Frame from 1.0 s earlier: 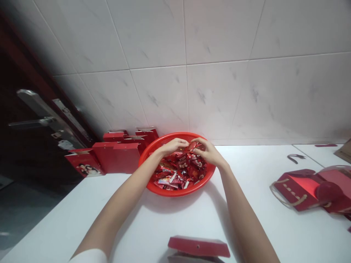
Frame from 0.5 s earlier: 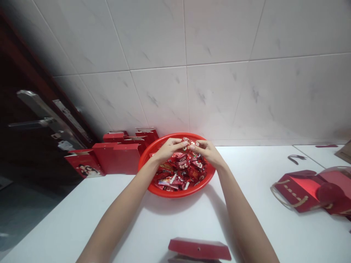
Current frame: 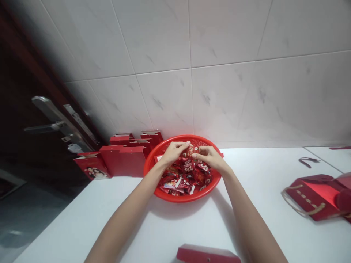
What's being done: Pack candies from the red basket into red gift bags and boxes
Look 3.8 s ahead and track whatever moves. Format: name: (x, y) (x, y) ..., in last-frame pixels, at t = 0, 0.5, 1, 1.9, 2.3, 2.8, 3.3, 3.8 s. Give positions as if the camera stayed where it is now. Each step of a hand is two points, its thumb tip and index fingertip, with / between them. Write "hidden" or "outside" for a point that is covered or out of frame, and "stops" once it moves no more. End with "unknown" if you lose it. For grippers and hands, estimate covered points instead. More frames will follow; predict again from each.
bunch of red wrapped candies: (191, 151) (192, 150) (198, 147) (204, 146) stops
left hand: (192, 142)/(192, 149) (192, 142)/(191, 150) (194, 142)/(194, 151) (195, 157)/(195, 156) (196, 159)/(196, 160) (190, 170)/(194, 170) (184, 166)/(187, 166) (189, 162)/(193, 152)
right hand: (191, 155)/(198, 159) (193, 154)/(196, 159) (200, 147)/(206, 151) (203, 142)/(205, 142) stops

